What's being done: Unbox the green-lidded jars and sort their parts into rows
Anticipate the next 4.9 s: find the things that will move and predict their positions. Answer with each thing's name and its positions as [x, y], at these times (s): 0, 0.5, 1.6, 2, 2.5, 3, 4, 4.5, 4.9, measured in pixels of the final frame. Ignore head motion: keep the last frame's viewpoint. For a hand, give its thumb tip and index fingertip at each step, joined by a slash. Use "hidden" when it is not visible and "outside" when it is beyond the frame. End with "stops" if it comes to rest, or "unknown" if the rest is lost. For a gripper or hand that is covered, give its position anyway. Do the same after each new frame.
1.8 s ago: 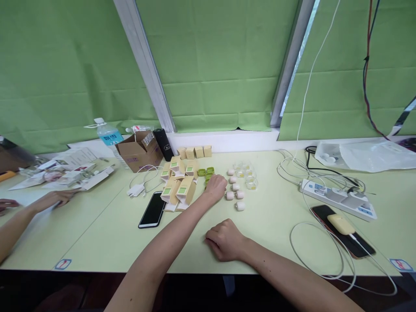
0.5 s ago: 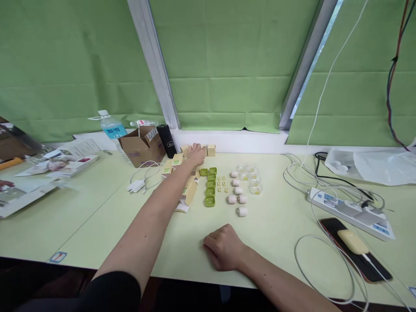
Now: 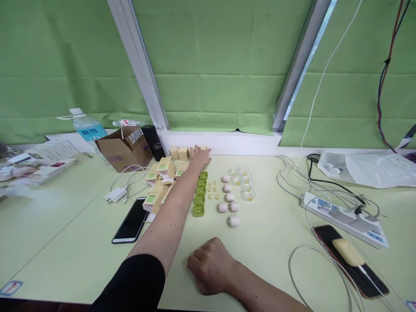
small tan carton with green label: [205, 152] [207, 147] [208, 214] [202, 219] [205, 221] [203, 218] [211, 210] [203, 213] [191, 198]
green jar lid: hidden hidden hidden hidden hidden hidden [207, 211] [217, 208] [226, 215]
left hand: [210, 159]/[209, 152] [210, 155]/[211, 152] [210, 224]/[205, 196] [204, 222]/[208, 198] [201, 223]/[210, 202] [209, 222]/[203, 203] [203, 218]/[208, 201] [198, 216]/[207, 200] [196, 207]/[189, 189]
right hand: [198, 275]/[196, 271] [195, 267]/[198, 267] [205, 221]/[214, 201] [214, 221]/[212, 203] [219, 223]/[214, 202] [229, 207]/[234, 198] [218, 214]/[220, 219] [224, 209]/[224, 217] [229, 207]/[232, 213]

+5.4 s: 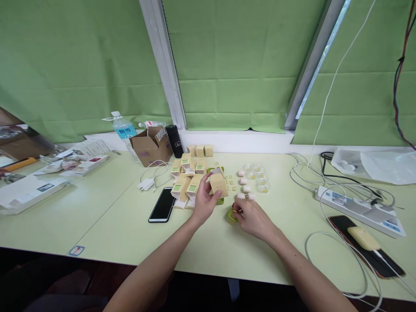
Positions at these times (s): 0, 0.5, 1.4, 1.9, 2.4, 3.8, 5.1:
small tan carton with green label: [218, 184] [233, 185] [243, 185] [245, 183] [248, 184] [247, 186] [241, 194]
left hand: [221, 190]/[211, 174] [219, 180]/[225, 183] [236, 196]/[229, 180] [237, 203]/[233, 186] [228, 200]/[240, 192] [230, 195]/[235, 192] [235, 193]/[230, 202]
right hand: [234, 213]/[235, 214] [242, 193]/[234, 184] [244, 188]/[240, 183] [250, 183]/[243, 185] [253, 181]/[245, 184] [249, 184]/[242, 186] [241, 193]/[241, 190]

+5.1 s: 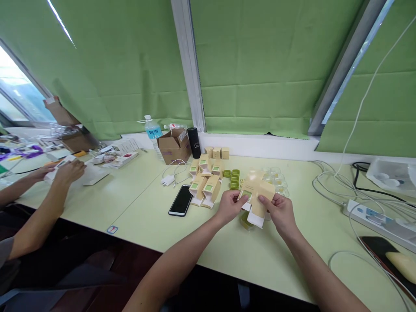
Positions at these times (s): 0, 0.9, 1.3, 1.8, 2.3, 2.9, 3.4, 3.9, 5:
small tan carton with green label: [257, 197] [196, 220] [201, 219] [203, 215] [210, 202] [203, 211] stops
green jar lid: [246, 219] [246, 219] [246, 219] [246, 219] [246, 219] [246, 218] [264, 206] [252, 202] [234, 192]
clear plastic jar: [246, 227] [246, 227] [246, 227] [246, 227] [246, 227] [246, 226] [248, 222] [249, 223] [273, 187]
left hand: [251, 196]/[246, 204] [189, 214]/[186, 207] [190, 212]/[189, 207] [199, 209]/[197, 198] [217, 214]/[215, 197] [250, 228]/[249, 210] [253, 231]/[246, 210] [255, 209]/[253, 191] [239, 197]/[234, 183]
right hand: [258, 196]/[257, 194] [260, 196]/[257, 194] [262, 196]/[259, 194] [269, 199]/[265, 196] [268, 201]/[263, 198] [251, 215]/[251, 217] [268, 199]/[270, 203] [258, 196]/[259, 198] [281, 188]/[274, 191]

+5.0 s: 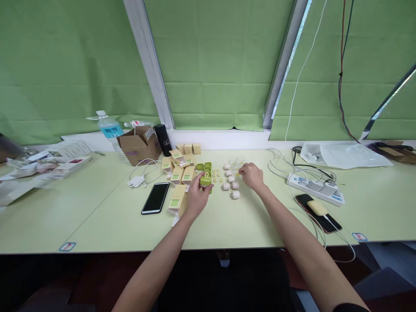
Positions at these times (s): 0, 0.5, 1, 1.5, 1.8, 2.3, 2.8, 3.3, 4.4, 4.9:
green jar lid: [205, 180] [207, 181] [214, 178] [220, 179] [219, 179] [216, 178] [215, 180] [214, 180] [210, 176] [212, 177]
small white cylinder: hidden hidden [218, 184] [221, 184] [222, 182] [221, 180] [220, 183] [219, 183] [226, 190] [226, 194]
left hand: [211, 184]/[205, 174] [211, 185]/[206, 174] [216, 183]/[214, 171] [217, 185]/[217, 174] [217, 183]/[216, 176] [218, 182]/[217, 174] [217, 184]/[218, 177] [215, 184]/[217, 176] [211, 181]/[207, 171] [212, 182]/[209, 172]
right hand: [245, 172]/[240, 176] [244, 172]/[239, 174] [215, 182]/[217, 177] [223, 180]/[218, 182] [222, 179]/[223, 176] [222, 184]/[218, 175] [221, 186]/[215, 178] [220, 186]/[216, 178] [228, 193]/[224, 188] [227, 198]/[224, 191]

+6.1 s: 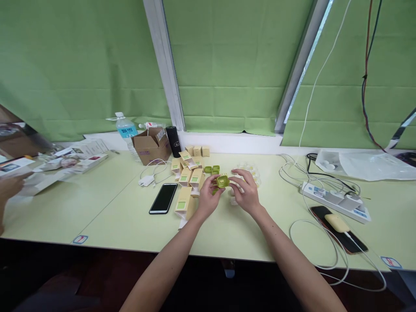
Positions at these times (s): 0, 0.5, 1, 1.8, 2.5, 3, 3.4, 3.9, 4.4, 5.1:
green jar lid: [222, 182] [229, 187] [230, 189] [229, 189] [226, 191] [228, 189] [228, 189] [229, 188] [229, 186] [228, 179]
left hand: [225, 187]/[220, 176] [222, 184]/[226, 181] [226, 187]/[228, 192] [228, 190]/[228, 192] [226, 189]/[226, 190] [225, 188]/[227, 190] [227, 189]/[226, 189] [223, 183]/[224, 182] unknown
right hand: [233, 184]/[226, 181] [233, 188]/[228, 186] [227, 194]/[229, 183] [227, 195]/[229, 183] [224, 197]/[225, 185] [226, 194]/[228, 183] [226, 194]/[227, 183] [227, 193]/[228, 185] [227, 191]/[229, 183] [232, 181]/[229, 178]

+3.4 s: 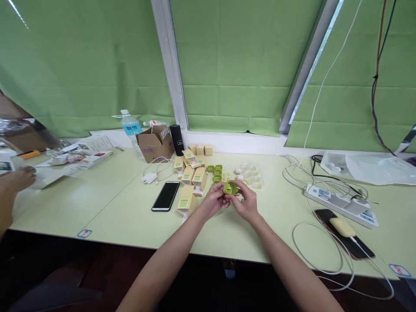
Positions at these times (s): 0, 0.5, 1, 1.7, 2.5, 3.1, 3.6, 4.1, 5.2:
green jar lid: [230, 189] [231, 187] [231, 186] [231, 178] [215, 177] [210, 173] stops
right hand: [228, 194]/[230, 183] [229, 193]/[231, 185] [229, 190]/[231, 183] [234, 181]/[231, 178] [234, 167]/[231, 170] [240, 167]/[235, 168] [237, 198]/[232, 198] stops

